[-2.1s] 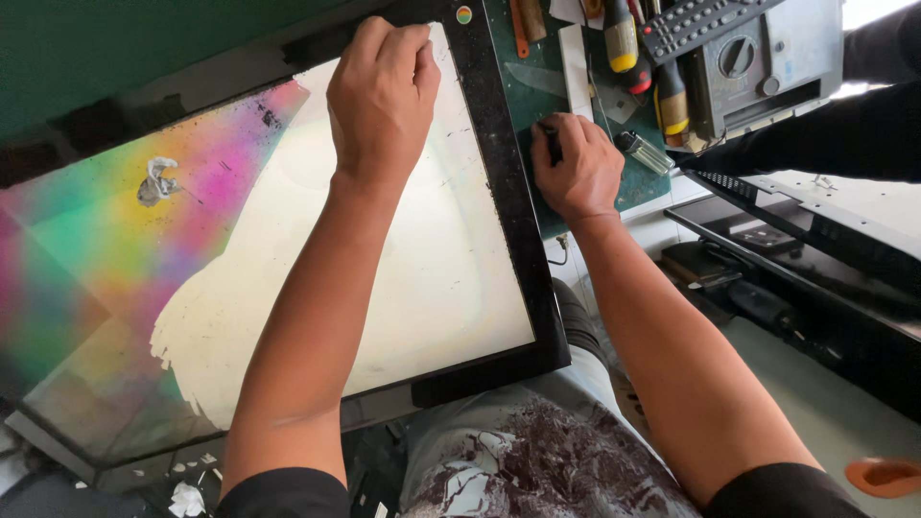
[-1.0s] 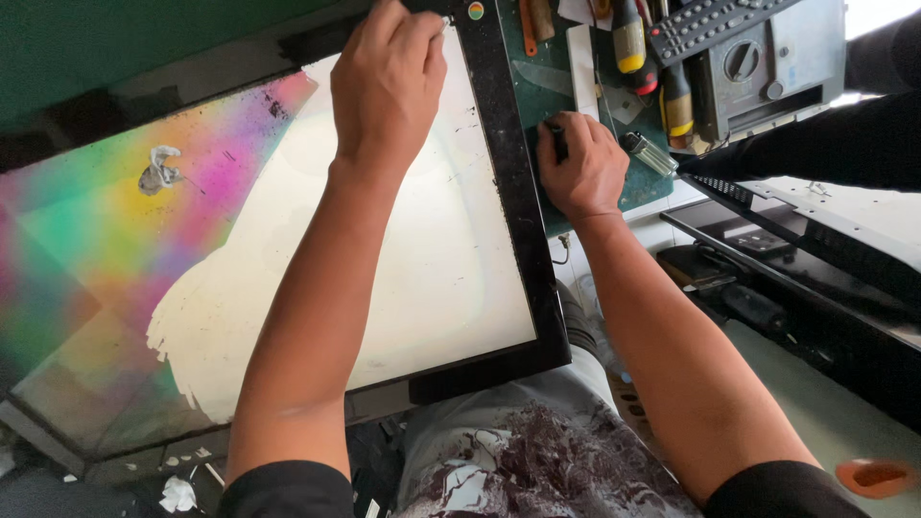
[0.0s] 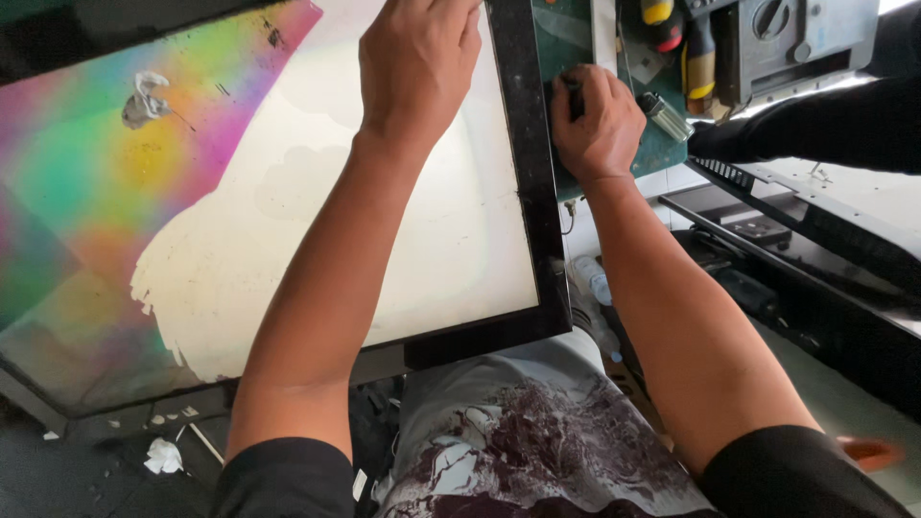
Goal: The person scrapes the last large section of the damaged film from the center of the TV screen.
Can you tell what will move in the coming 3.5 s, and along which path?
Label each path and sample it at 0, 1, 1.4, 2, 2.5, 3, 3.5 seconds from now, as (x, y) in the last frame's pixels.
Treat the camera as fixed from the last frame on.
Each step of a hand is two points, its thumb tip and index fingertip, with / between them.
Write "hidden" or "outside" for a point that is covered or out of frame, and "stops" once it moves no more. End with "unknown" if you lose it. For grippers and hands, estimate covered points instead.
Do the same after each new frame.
small metal scraper blade: (505, 173) (497, 177) (520, 283) (518, 310) (419, 317) (466, 343) (427, 210)
left hand: (465, 22)/(472, 23) (482, 187)/(486, 194) (499, 286)/(506, 299) (489, 305)/(493, 335) (398, 331)/(361, 297) (453, 349)/(424, 308) (267, 357)/(255, 317)
right hand: (562, 95)/(569, 94) (559, 92)/(569, 94) (556, 93)/(567, 93) (557, 82)/(577, 95) (502, 328)/(500, 299) (488, 346)/(485, 347) (450, 229)/(449, 220)

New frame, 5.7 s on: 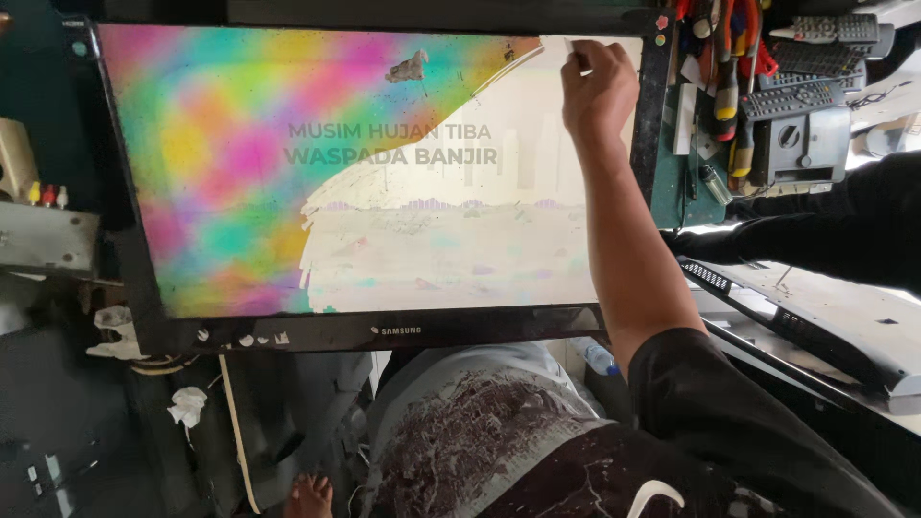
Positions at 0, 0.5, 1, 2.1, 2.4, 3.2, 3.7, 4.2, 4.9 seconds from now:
small metal scraper blade: (570, 48) (487, 71) (542, 47) (463, 50) (530, 50) (488, 73) (499, 83) (569, 46) (530, 71)
left hand: (292, 488)/(302, 500) (295, 461)/(301, 471) (318, 458)/(300, 448) (292, 454)/(298, 456) (295, 458)/(289, 465) (301, 455)/(299, 450) (287, 456)/(289, 455) (304, 448)/(309, 454) (324, 458)/(321, 467)
right hand: (566, 67)/(561, 57) (513, 82)/(506, 70) (545, 58)/(537, 51) (479, 68)/(471, 67) (530, 63)/(525, 56) (508, 85)/(500, 72) (504, 107)/(496, 95) (563, 73)/(556, 63) (524, 93)/(518, 84)

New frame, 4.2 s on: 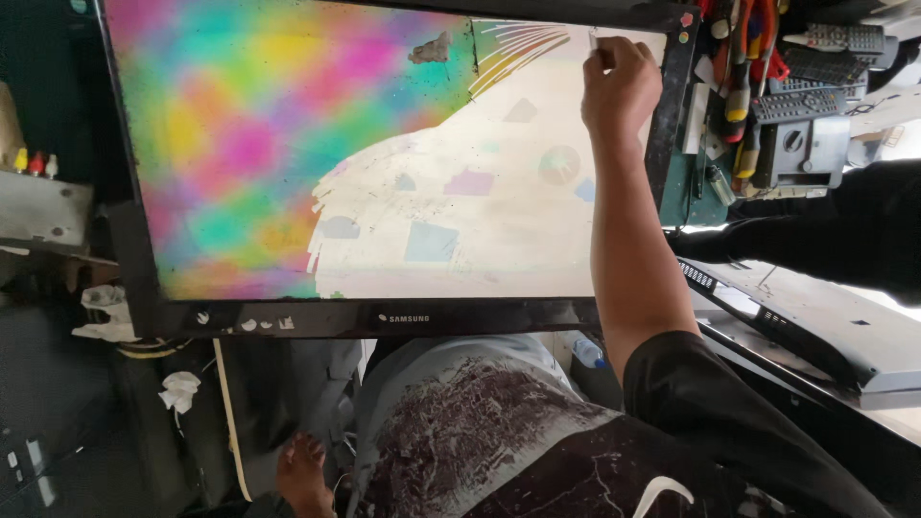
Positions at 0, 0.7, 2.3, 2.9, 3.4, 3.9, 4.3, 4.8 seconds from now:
small metal scraper blade: (593, 40) (551, 64) (460, 122) (533, 50) (471, 100) (435, 145) (444, 131) (513, 64)
left hand: (297, 440)/(302, 446) (318, 450)/(315, 460) (333, 470)/(328, 462) (300, 453)/(307, 438) (308, 441)/(310, 437) (306, 439)/(318, 449) (303, 425)/(321, 435) (305, 438)/(314, 436)
right hand: (585, 67)/(578, 57) (544, 85)/(538, 76) (472, 141)/(465, 133) (533, 70)/(526, 69) (482, 109)/(476, 105) (457, 147)/(451, 147) (459, 140)/(453, 139) (513, 83)/(505, 82)

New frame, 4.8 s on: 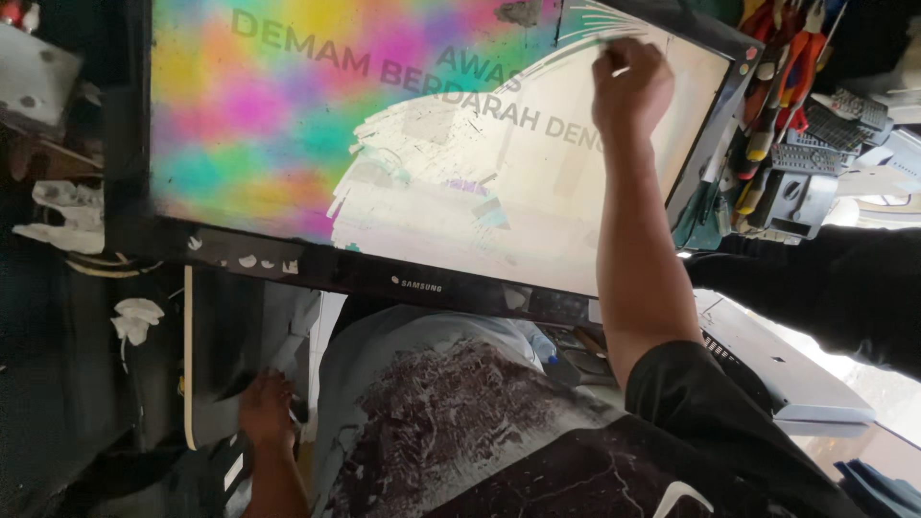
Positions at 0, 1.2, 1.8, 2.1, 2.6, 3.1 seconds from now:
small metal scraper blade: (602, 45) (589, 45) (462, 130) (541, 70) (477, 123) (481, 134)
left hand: (276, 384)/(285, 383) (282, 390)/(286, 407) (282, 389)/(287, 394) (291, 402)/(280, 392) (280, 387)/(287, 389) (289, 388)/(289, 385)
right hand: (595, 64)/(587, 61) (584, 64)/(575, 59) (493, 132)/(495, 139) (549, 89)/(547, 91) (501, 131)/(499, 131) (490, 150)/(488, 149)

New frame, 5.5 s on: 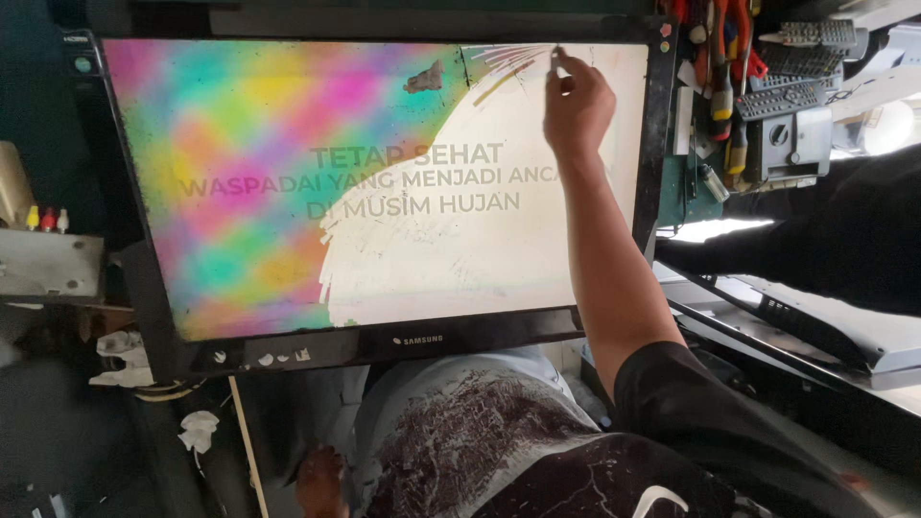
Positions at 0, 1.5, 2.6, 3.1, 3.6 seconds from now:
small metal scraper blade: (555, 58) (523, 80) (472, 113) (508, 86) (535, 74)
left hand: (333, 447)/(337, 465) (339, 456)/(349, 455) (364, 470)/(339, 466) (334, 462)/(337, 458) (328, 463)/(335, 458)
right hand: (554, 74)/(551, 59) (522, 99)/(511, 92) (491, 126)/(481, 121) (524, 105)/(508, 94) (531, 97)/(522, 80)

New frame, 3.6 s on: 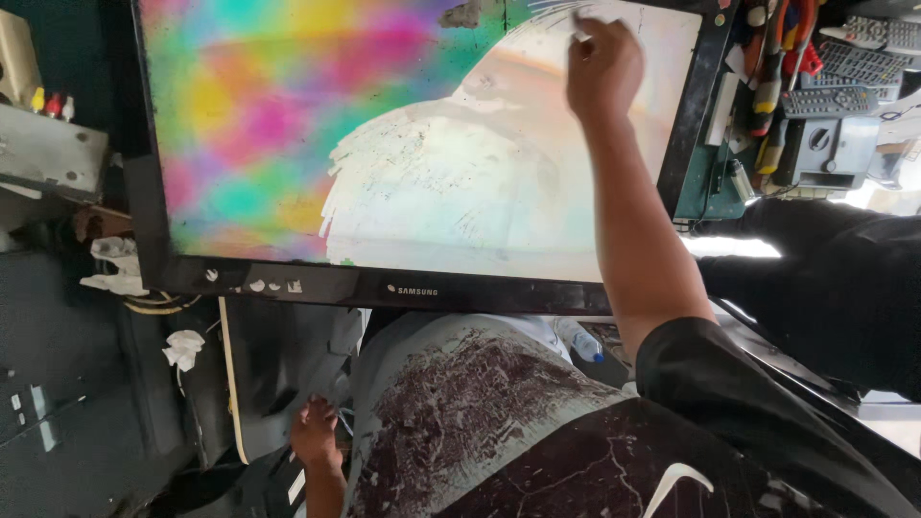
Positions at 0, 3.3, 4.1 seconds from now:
small metal scraper blade: (576, 20) (444, 126) (581, 134)
left hand: (305, 400)/(313, 397) (281, 396)/(287, 394) (281, 370)/(295, 378)
right hand: (566, 46)/(560, 26) (477, 156)/(463, 144) (575, 167)/(574, 153)

